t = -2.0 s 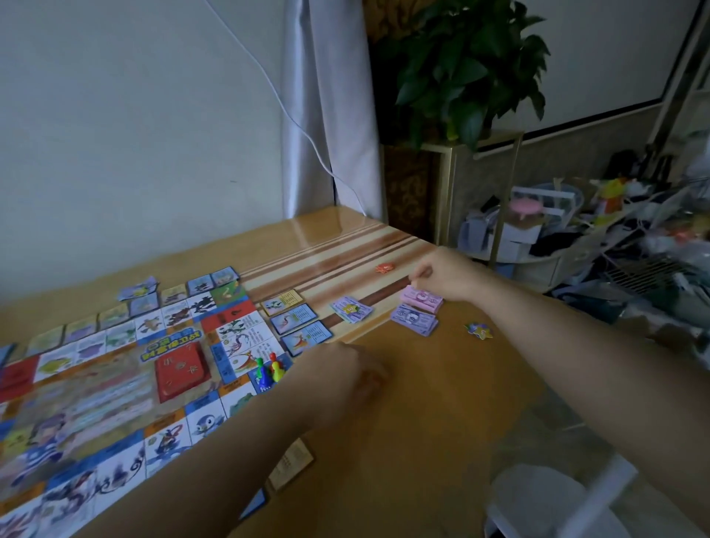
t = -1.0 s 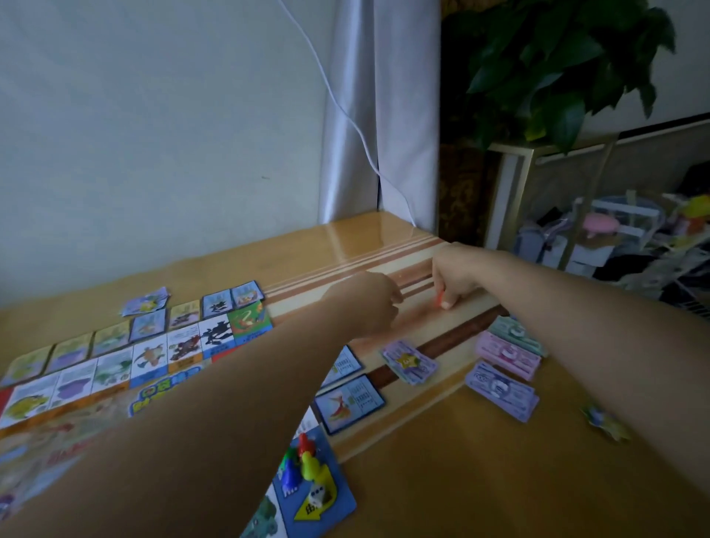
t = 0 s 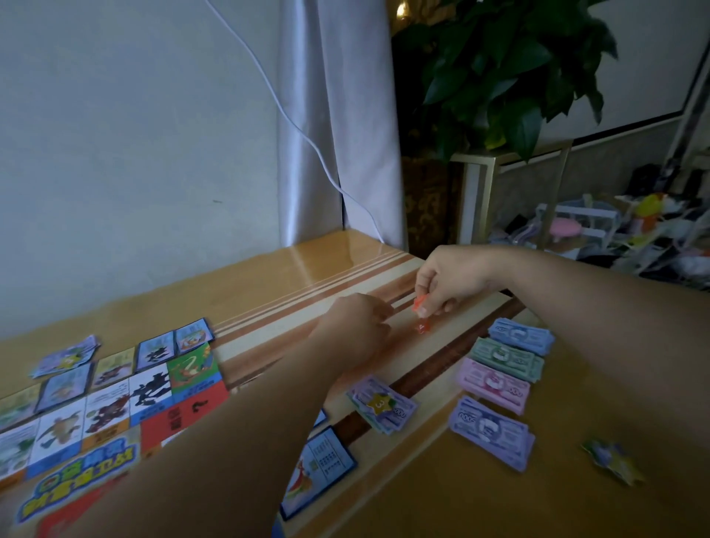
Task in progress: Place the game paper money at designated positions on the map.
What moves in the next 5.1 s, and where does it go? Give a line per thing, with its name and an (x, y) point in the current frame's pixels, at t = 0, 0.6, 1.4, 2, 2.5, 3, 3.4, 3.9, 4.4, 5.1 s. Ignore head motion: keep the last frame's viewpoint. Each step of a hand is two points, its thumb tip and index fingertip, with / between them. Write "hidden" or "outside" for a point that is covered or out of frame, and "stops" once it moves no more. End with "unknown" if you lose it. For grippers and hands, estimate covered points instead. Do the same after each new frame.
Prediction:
stack of red star tokens: (419, 303) (441, 316) (381, 312) outside hidden hidden hidden outside outside outside
red star token: (423, 326) (425, 325) (286, 374) hidden hidden hidden hidden hidden hidden hidden
red star token: hidden hidden hidden hidden hidden hidden hidden (355, 376) (371, 423) (371, 423)
left hand: (385, 324)/(392, 305) (423, 325)/(415, 313) (283, 364)/(287, 372) unknown
right hand: (417, 316)/(418, 309) (442, 327)/(437, 322) (370, 327)/(363, 317) unknown

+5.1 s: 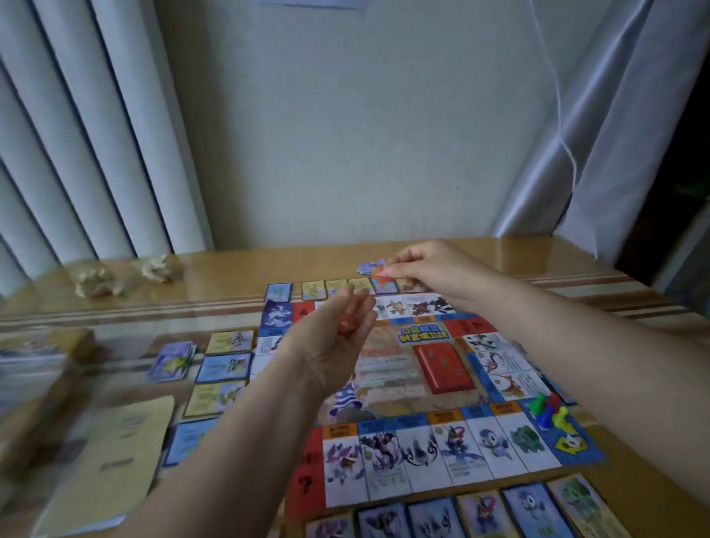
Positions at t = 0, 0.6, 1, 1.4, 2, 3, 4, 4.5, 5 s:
stack of red star tokens: (347, 324) (268, 265) (151, 321) outside outside outside outside outside hidden
red star token: hidden hidden hidden (167, 311) hidden (175, 361) stops
left hand: (359, 290)/(369, 288) (285, 265)/(292, 253) (201, 311)/(214, 296) (59, 349)/(88, 331) (90, 364)/(94, 311) outside outside (610, 454)/(613, 436) (102, 488)/(128, 458)
right hand: (378, 272)/(383, 273) (362, 249)/(361, 251) (187, 320)/(180, 313) (141, 316)/(145, 311) (123, 355)/(126, 355) outside outside (612, 406)/(602, 408) (157, 439)/(151, 446)

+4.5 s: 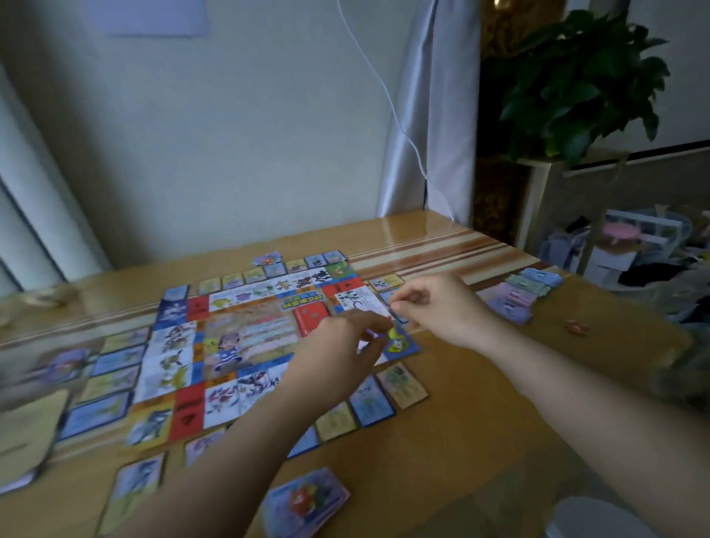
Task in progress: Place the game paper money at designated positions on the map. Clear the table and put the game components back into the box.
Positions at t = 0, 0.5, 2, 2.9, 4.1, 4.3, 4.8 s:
yellow instruction booklet: (24, 438) (24, 438) outside outside outside outside outside
left hand: (385, 332)/(394, 323) outside/(5, 421) outside outside outside outside outside
right hand: (392, 304)/(386, 307) (23, 391)/(22, 402) outside outside outside outside outside

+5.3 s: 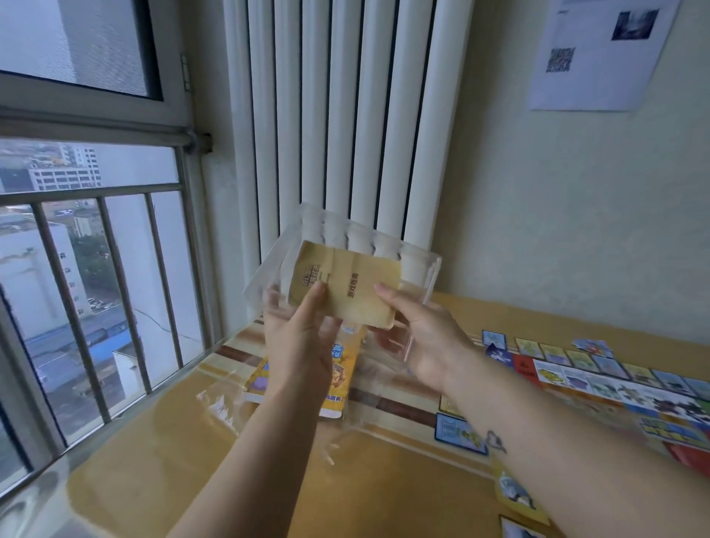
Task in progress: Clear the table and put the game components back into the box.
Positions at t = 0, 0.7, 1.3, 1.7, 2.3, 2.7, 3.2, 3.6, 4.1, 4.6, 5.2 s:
yellow instruction booklet: (345, 284) (395, 322) (430, 349) (441, 382) (438, 376) (435, 374) (423, 369) (418, 372) (408, 371) (411, 356) (417, 370)
clear plastic tray: (344, 286) (393, 333) (420, 362) (431, 398) (429, 391) (425, 392) (425, 389) (423, 388) (420, 383) (424, 362) (433, 359)
yellow game box: (331, 368) (313, 366) (307, 351) (309, 355) (308, 353) (307, 354) (306, 357) (307, 359) (315, 355) (333, 348) (342, 354)
left hand: (324, 287)/(287, 276) (291, 395)/(321, 356) (307, 327)/(298, 348) (321, 330)/(313, 357) (331, 356)/(355, 365) (346, 398)/(365, 341) (356, 399)/(373, 330) (356, 391)/(373, 372) (336, 388)/(365, 368) (354, 383)/(379, 377) (366, 395)/(399, 365)
right hand: (370, 288)/(373, 293) (414, 331)/(413, 331) (459, 358)/(443, 353) (469, 392)/(454, 386) (462, 384)/(454, 379) (460, 384)/(453, 376) (446, 379)/(442, 371) (440, 377)/(434, 368) (427, 377)/(424, 366) (413, 364)/(410, 349) (407, 361)/(411, 358)

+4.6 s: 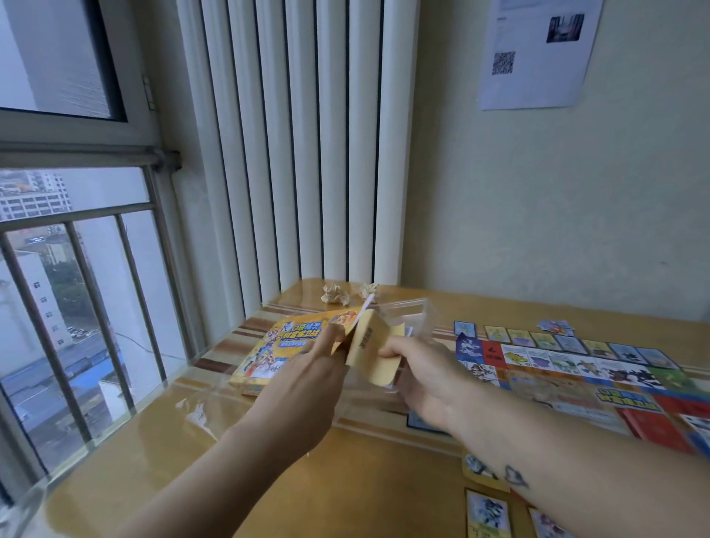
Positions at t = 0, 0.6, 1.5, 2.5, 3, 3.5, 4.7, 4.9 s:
yellow instruction booklet: (374, 348) (381, 362) hidden hidden hidden hidden hidden hidden
yellow game box: (297, 347) (306, 353) (352, 354) (304, 374) stops
left hand: (322, 379)/(346, 371) (334, 389)/(364, 358) (362, 390)/(389, 328) (282, 307)/(279, 285) (263, 307)/(271, 297) (262, 304)/(279, 299) (242, 286)/(239, 277) (246, 294)/(248, 287)
right hand: (376, 356)/(373, 343) (371, 354)/(375, 351) (362, 336)/(389, 308) (346, 293)/(341, 290) (334, 278)/(324, 284) (339, 292)/(323, 285) (331, 284)/(321, 284) (332, 285)/(321, 284)

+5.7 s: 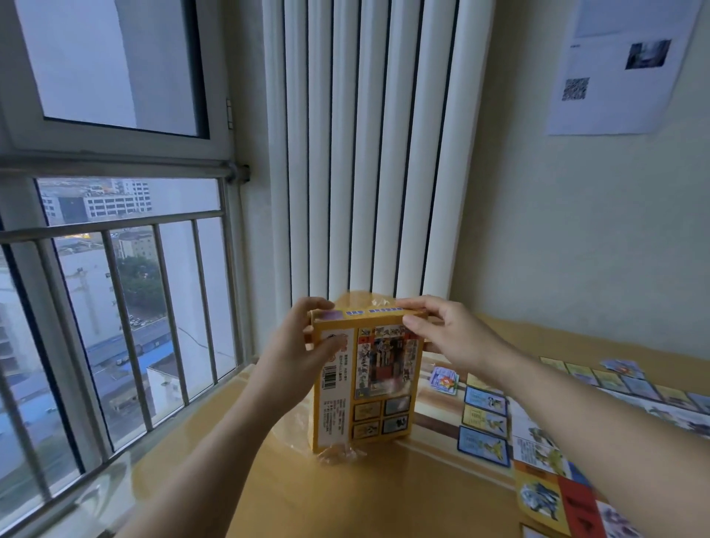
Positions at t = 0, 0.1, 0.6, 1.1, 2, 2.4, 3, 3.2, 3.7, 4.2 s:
yellow game box: (366, 379) (381, 357) (674, 331) (585, 249) outside outside outside outside outside hidden
left hand: (345, 333)/(338, 310) (351, 315)/(346, 293) (557, 352)/(562, 326) (513, 288)/(502, 275) (636, 251)/(637, 240) outside outside outside outside (403, 284)/(411, 277)
right hand: (401, 313)/(389, 303) (420, 288)/(407, 281) (630, 287)/(588, 313) (544, 284)/(540, 276) outside outside outside outside outside (442, 264)/(443, 270)

